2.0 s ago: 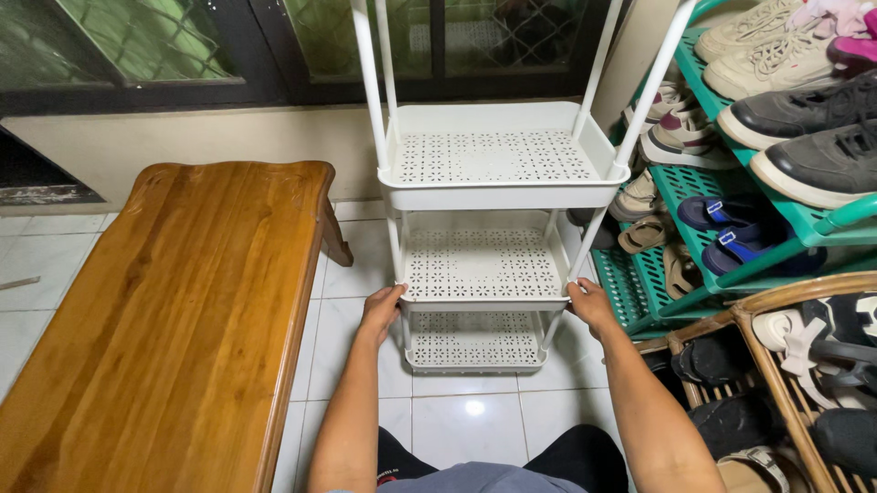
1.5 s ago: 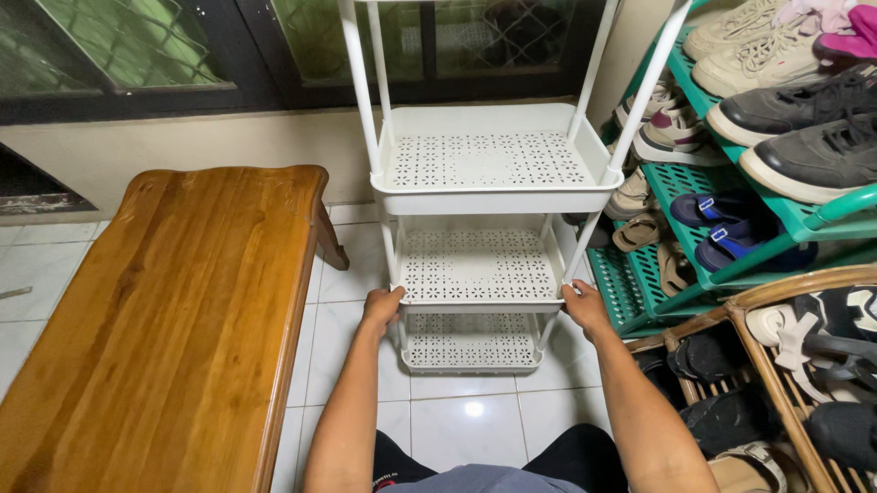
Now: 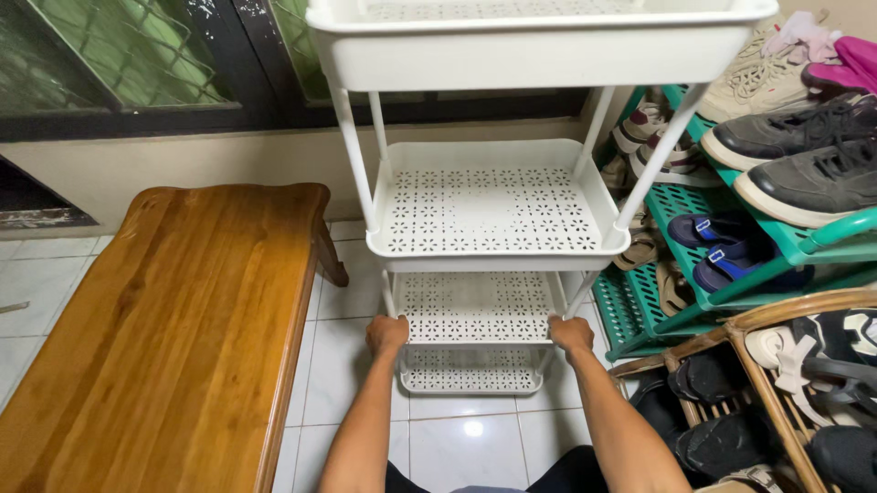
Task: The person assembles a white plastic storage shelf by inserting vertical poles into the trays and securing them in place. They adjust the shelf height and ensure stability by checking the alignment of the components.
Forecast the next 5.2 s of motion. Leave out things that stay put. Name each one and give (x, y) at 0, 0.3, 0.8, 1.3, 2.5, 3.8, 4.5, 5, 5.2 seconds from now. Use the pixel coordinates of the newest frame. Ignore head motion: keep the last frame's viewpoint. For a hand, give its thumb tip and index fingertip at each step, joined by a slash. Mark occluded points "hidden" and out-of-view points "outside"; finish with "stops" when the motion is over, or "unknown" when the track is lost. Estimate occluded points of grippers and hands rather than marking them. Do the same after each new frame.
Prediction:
white plastic four-tier shelf cart: (488, 219) (487, 257) (488, 260) (487, 249) (487, 246) (485, 240) (478, 236) (487, 246) (492, 253)
left hand: (401, 318)/(392, 325) (400, 319)/(393, 328) (400, 328)/(393, 339) (398, 320)/(399, 328) (386, 192)/(370, 191) unknown
right hand: (550, 315)/(560, 330) (549, 312)/(560, 325) (553, 320)/(564, 333) (551, 317)/(562, 331) (596, 200)/(613, 182) outside outside outside outside

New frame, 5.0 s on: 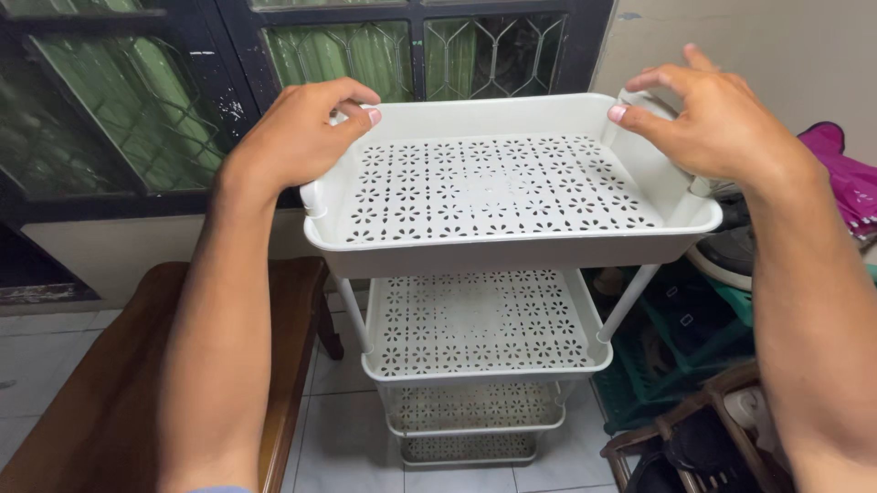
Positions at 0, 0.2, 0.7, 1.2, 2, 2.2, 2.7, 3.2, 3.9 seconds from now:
white plastic four-tier shelf cart: (480, 326) (484, 337) (480, 323) (474, 305) (483, 330) (478, 320) (478, 327) (478, 337) (477, 334)
left hand: (378, 116)/(376, 102) (444, 182)/(412, 135) (472, 210)/(416, 224) (441, 210)/(405, 230) (428, 232)/(406, 260) (417, 233)/(404, 262) (400, 214)/(386, 213) (361, 97)/(364, 123) (356, 107)/(358, 128)
right hand: (622, 116)/(635, 88) (613, 158)/(633, 116) (594, 204)/(626, 233) (595, 202)/(617, 228) (546, 248)/(599, 240) (544, 249)/(597, 244) (545, 244)/(596, 238) (549, 255)/(600, 252) (547, 253)/(599, 246)

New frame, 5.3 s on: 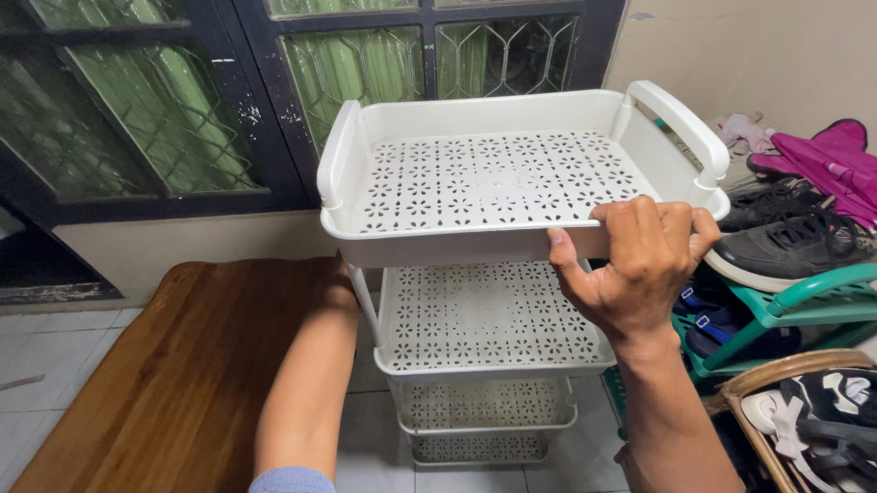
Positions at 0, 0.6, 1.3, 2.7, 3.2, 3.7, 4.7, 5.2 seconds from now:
left hand: (368, 195)/(395, 185) (343, 133)/(372, 122) (362, 126)/(385, 114) (372, 125)/(397, 118) (363, 139)/(392, 134) (347, 171)/(378, 165) (337, 164)/(364, 160) (349, 147)/(375, 143)
right hand: (551, 234)/(601, 227) (558, 231)/(609, 229) (560, 232)/(610, 227) (567, 229)/(611, 221) (567, 230)/(608, 221) (565, 232)/(607, 226) (564, 230)/(609, 229) (569, 233)/(618, 231)

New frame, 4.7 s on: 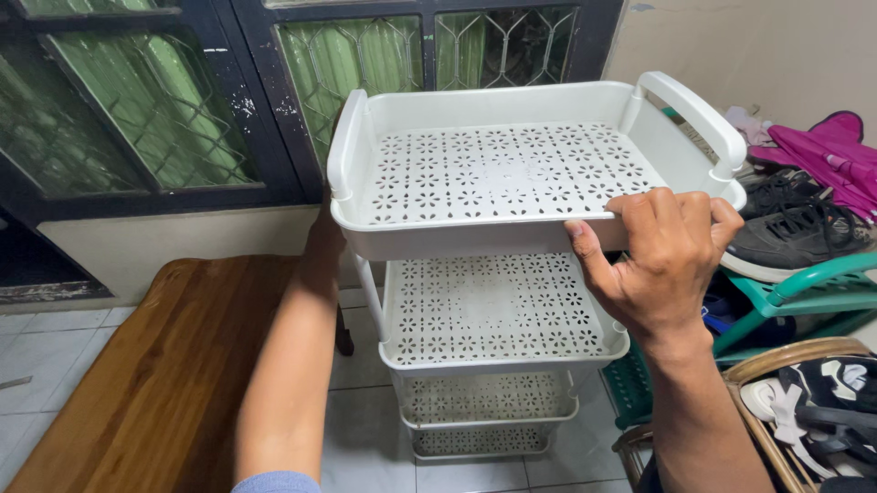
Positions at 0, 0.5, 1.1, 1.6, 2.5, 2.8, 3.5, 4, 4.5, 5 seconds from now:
left hand: (337, 160)/(363, 155) (349, 143)/(375, 138) (353, 156)/(374, 153) (362, 159)/(378, 159) (263, 70)/(261, 55) (623, 194)/(569, 157) (630, 201)/(551, 215) (626, 197)/(543, 208) (629, 202)/(546, 209) (629, 201)/(549, 193)
right hand: (571, 224)/(616, 223) (577, 227)/(625, 224) (736, 231)/(784, 197) (675, 228)/(732, 170) (667, 225)/(721, 167) (675, 230)/(729, 171) (684, 84)/(630, 96) stops

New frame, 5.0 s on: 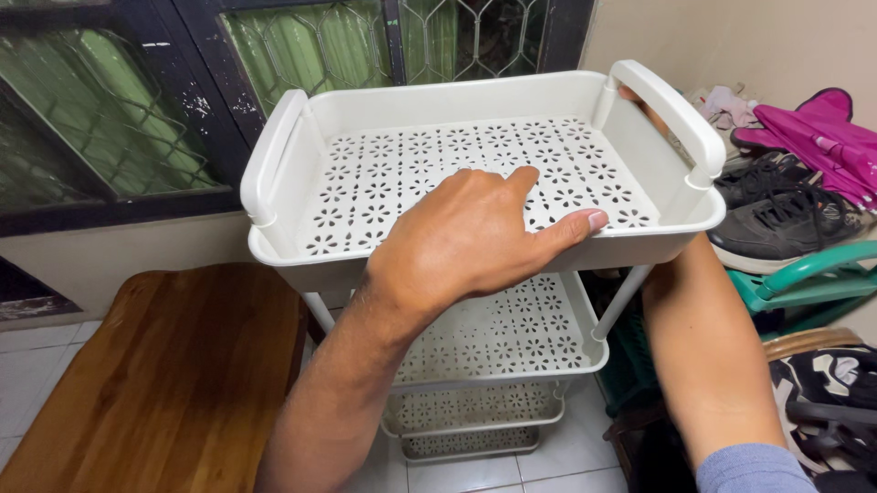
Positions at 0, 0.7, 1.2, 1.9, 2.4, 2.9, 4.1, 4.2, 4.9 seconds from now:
white plastic four-tier shelf cart: (471, 326) (472, 321) (466, 312) (463, 310) (468, 310) (473, 317) (495, 309) stops
left hand: (600, 218)/(518, 202) (604, 226)/(531, 179) (422, 319)/(394, 308) (362, 321)/(370, 334) (409, 356)/(408, 359) (333, 294)/(310, 278) (437, 327)/(429, 332) (439, 335)/(432, 337) (461, 279)/(446, 316)
right hand: (666, 81)/(602, 89) (700, 206)/(631, 191) (587, 292)/(591, 303) (579, 278)/(590, 293) (573, 235)/(584, 251) (534, 353)/(591, 329) (561, 340)/(547, 338) (565, 333)/(552, 338) (570, 322)/(555, 328)

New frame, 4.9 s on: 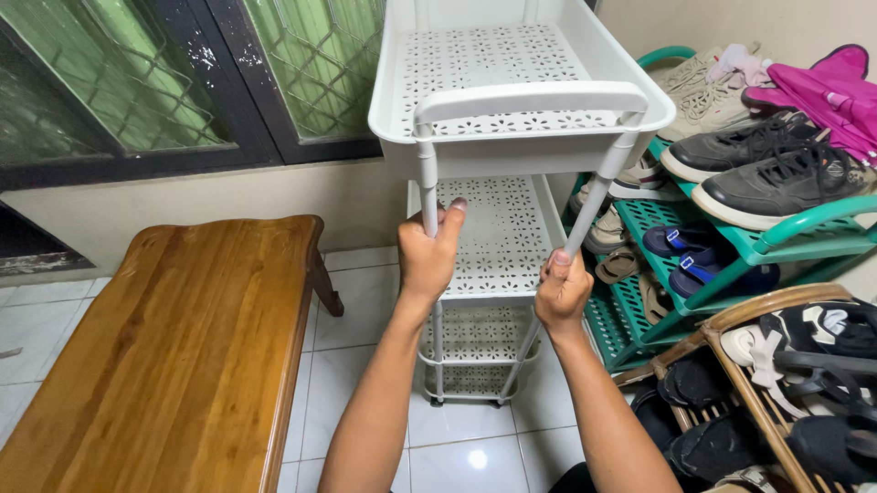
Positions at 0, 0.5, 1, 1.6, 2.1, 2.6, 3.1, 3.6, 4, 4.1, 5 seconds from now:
white plastic four-tier shelf cart: (489, 240) (487, 238) (488, 241) (487, 241) (484, 243) (478, 234) (476, 232) stops
left hand: (461, 206)/(446, 242) (445, 206)/(444, 239) (440, 206)/(436, 238) (441, 203)/(436, 236) (438, 237)/(422, 238) (453, 322)/(443, 333) (441, 316)/(443, 332) (444, 315)/(444, 333) (444, 314)/(446, 332) (443, 314)/(445, 330) (448, 320)/(439, 327)
right hand: (562, 253)/(549, 263) (558, 254)/(546, 265) (562, 218)/(558, 230) (573, 200)/(560, 234) (580, 202)/(567, 233) (574, 198)/(561, 228) (576, 194)/(562, 225) (589, 303)/(608, 290) (518, 304)/(518, 306) stops

